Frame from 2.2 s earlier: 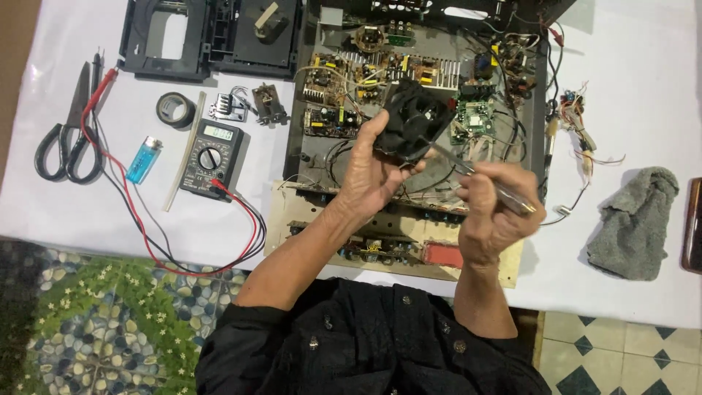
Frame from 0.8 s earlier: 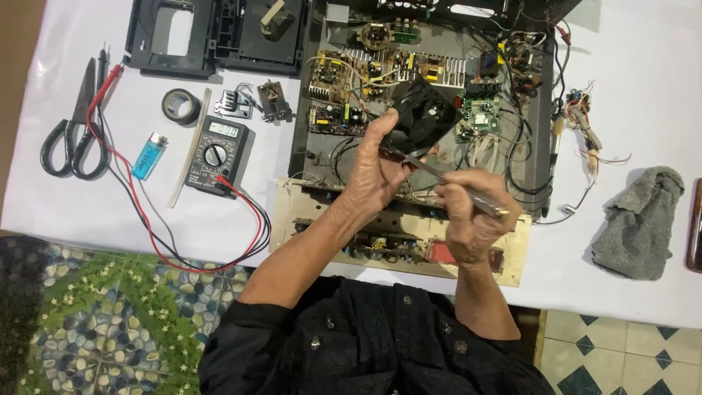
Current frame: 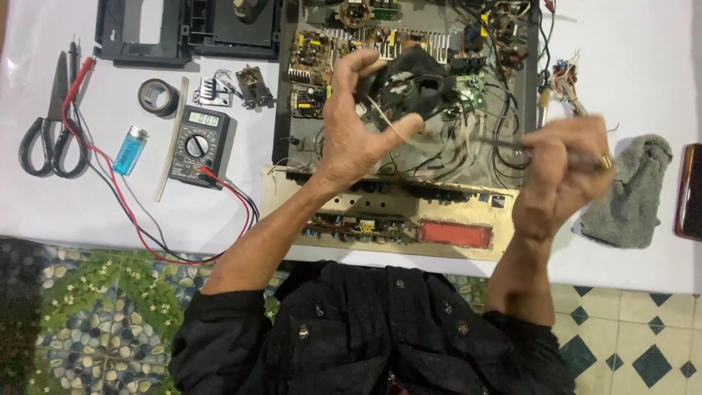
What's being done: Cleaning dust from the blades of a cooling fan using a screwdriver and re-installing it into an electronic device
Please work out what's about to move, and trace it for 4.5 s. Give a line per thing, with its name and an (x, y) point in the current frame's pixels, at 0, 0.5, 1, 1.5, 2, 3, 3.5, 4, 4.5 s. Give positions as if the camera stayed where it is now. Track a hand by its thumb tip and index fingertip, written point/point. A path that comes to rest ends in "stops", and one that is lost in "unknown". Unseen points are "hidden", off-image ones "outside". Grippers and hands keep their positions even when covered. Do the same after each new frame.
black square cooling fan: (408, 90) (438, 106) (425, 100) (423, 78) (412, 66) (405, 59) stops
clear-handled screwdriver: (543, 151) (497, 94) (482, 93) (487, 77) (513, 103) (460, 108) (469, 97) stops
left hand: (412, 116)/(375, 55) (456, 140)/(436, 83) (430, 137)/(397, 57) (398, 100)/(393, 71) (393, 79)/(382, 67) (385, 77)/(377, 57) (389, 78)/(377, 48) stops
right hand: (550, 135)/(532, 153) (478, 103)/(459, 107) (457, 96)/(464, 111) (474, 78)/(468, 66) (553, 111)/(538, 99) (477, 127)/(479, 117) (485, 111)/(486, 101) stops

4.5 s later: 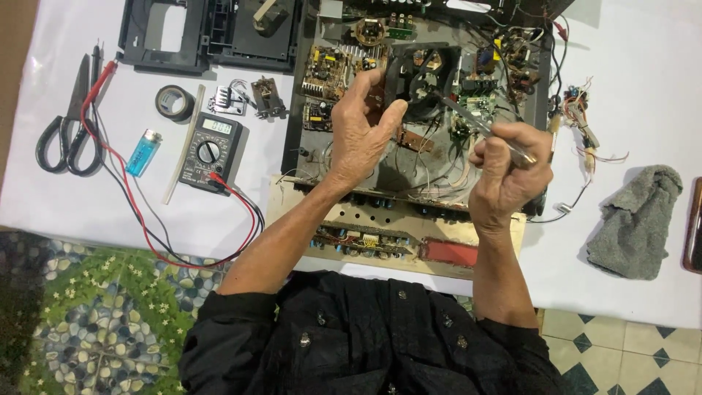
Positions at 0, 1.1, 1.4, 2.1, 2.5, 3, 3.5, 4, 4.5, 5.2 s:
black square cooling fan: (421, 81) (423, 86) (422, 83) (431, 92) (428, 121) (434, 133) (435, 135) (440, 137) (434, 135) (428, 135)
clear-handled screwdriver: (484, 127) (483, 127) (511, 132) (506, 133) (491, 140) (485, 159) (482, 167) (446, 277) (470, 205) (482, 167)
left hand: (403, 104)/(391, 73) (404, 102)/(394, 74) (401, 99)/(392, 71) (403, 94)/(406, 81) (410, 115)/(416, 106) (423, 124)/(428, 108) (432, 122)/(428, 111) (429, 128)/(426, 116) (422, 170)/(406, 151) (402, 175)/(395, 170)
right hand: (502, 141)/(500, 132) (501, 137)/(500, 131) (534, 139)/(528, 133) (521, 130)/(515, 129) (506, 136)/(500, 136) (489, 154)/(489, 153) (476, 162)/(477, 159) (352, 119)/(376, 93) (486, 191)/(489, 180) (487, 163)/(486, 161)

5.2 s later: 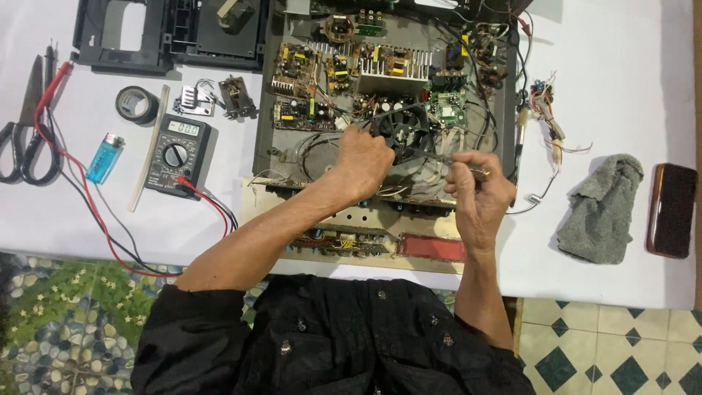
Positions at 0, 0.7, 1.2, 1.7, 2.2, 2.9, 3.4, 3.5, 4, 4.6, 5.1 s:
clear-handled screwdriver: (452, 163) (450, 162) (449, 162) (446, 158) (444, 158) (444, 157) (441, 156) stops
right hand: (456, 159)/(456, 157) (455, 160)/(455, 154) (454, 159)/(453, 155) (453, 158)/(454, 152) (451, 158)/(451, 153) (448, 155)/(451, 150) (445, 159)/(449, 152) (445, 159)/(449, 152) (438, 158)/(444, 154) stops

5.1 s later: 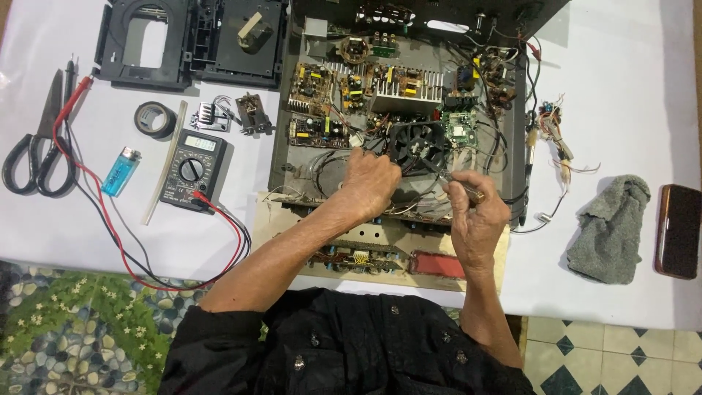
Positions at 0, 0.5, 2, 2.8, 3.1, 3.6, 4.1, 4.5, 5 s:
black square cooling fan: (418, 147) (418, 148) (418, 147) (416, 147) (416, 146) (413, 147) (413, 162) (426, 166) (422, 144)
clear-handled screwdriver: (450, 178) (449, 179) (449, 182) (449, 192) (465, 195) (454, 92) (495, 168) (509, 179) (493, 153)
left hand: (383, 199)/(383, 188) (384, 200)/(384, 187) (385, 202)/(383, 188) (384, 201)/(382, 185) (384, 200)/(382, 185) (378, 174)/(378, 167) (396, 177)/(390, 125) (400, 183)/(410, 154) (406, 157)/(400, 135)
right hand: (454, 180)/(456, 176) (451, 179)/(453, 173) (459, 181)/(457, 178) (446, 185)/(447, 185) (483, 182)/(474, 186) (430, 139)/(433, 123) (433, 159)/(446, 161) (437, 175)/(448, 170) (460, 160)/(469, 129)

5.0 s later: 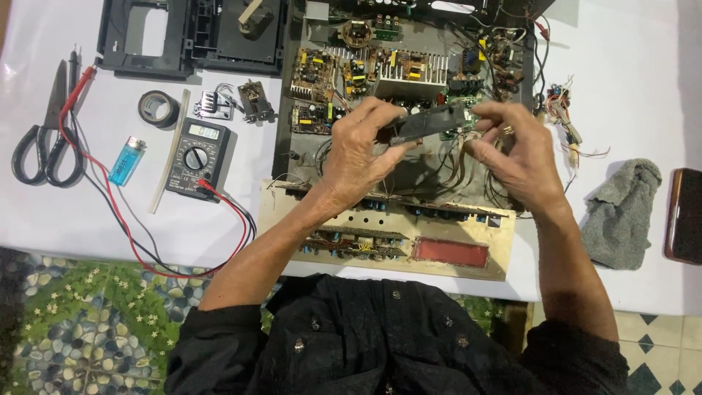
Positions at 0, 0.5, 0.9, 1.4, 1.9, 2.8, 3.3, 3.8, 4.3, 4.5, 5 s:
black square cooling fan: (428, 124) (437, 104) (451, 96) hidden hidden (436, 22) (433, 20) (433, 17) (442, 19) (443, 21) (447, 22)
clear-handled screwdriver: (501, 133) (493, 118) (510, 97) hidden hidden hidden hidden hidden hidden hidden hidden
left hand: (412, 138)/(405, 114) (421, 135)/(407, 108) (441, 138)/(415, 80) (426, 151)/(436, 144) (471, 135)/(477, 132) (494, 103)/(497, 99) (489, 115)/(488, 96) (482, 158)/(487, 132) (411, 39)/(421, 34) (417, 14)/outside (421, 13)/(428, 3)
right hand: (467, 141)/(477, 108) (461, 130)/(464, 102) (476, 105)/(464, 86) unknown

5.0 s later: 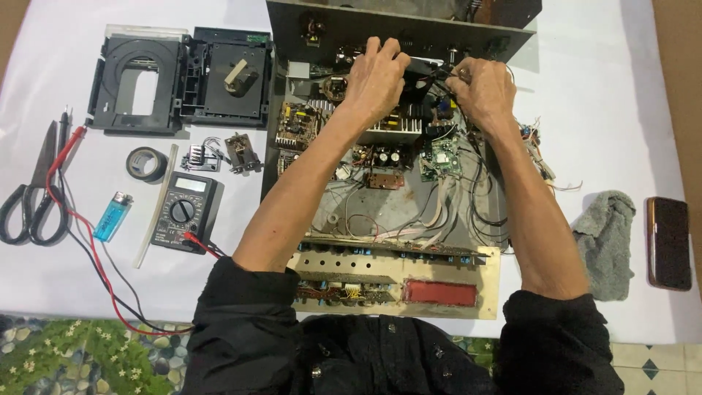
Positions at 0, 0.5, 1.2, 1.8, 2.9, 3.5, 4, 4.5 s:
black square cooling fan: (418, 82) (422, 82) (419, 80) (402, 102) (402, 102) (417, 84) (415, 83) (427, 86)
clear-handled screwdriver: hidden (463, 71) (505, 79) (512, 209) (549, 125) (478, 94) (484, 89) (551, 93)
left hand: (394, 75)/(399, 66) (393, 70)/(398, 66) (400, 63)/(402, 54) (391, 194)/(382, 183) (387, 257)/(383, 247) (400, 103)/(433, 63) (405, 101)/(417, 66) (400, 97)/(417, 66)
right hand: (448, 79)/(455, 78) (448, 73)/(452, 70) (486, 80)/(482, 82) (491, 202)/(490, 187) (562, 110)/(553, 114) (460, 96)/(469, 97) (471, 97)/(472, 103) (489, 92)/(499, 86)

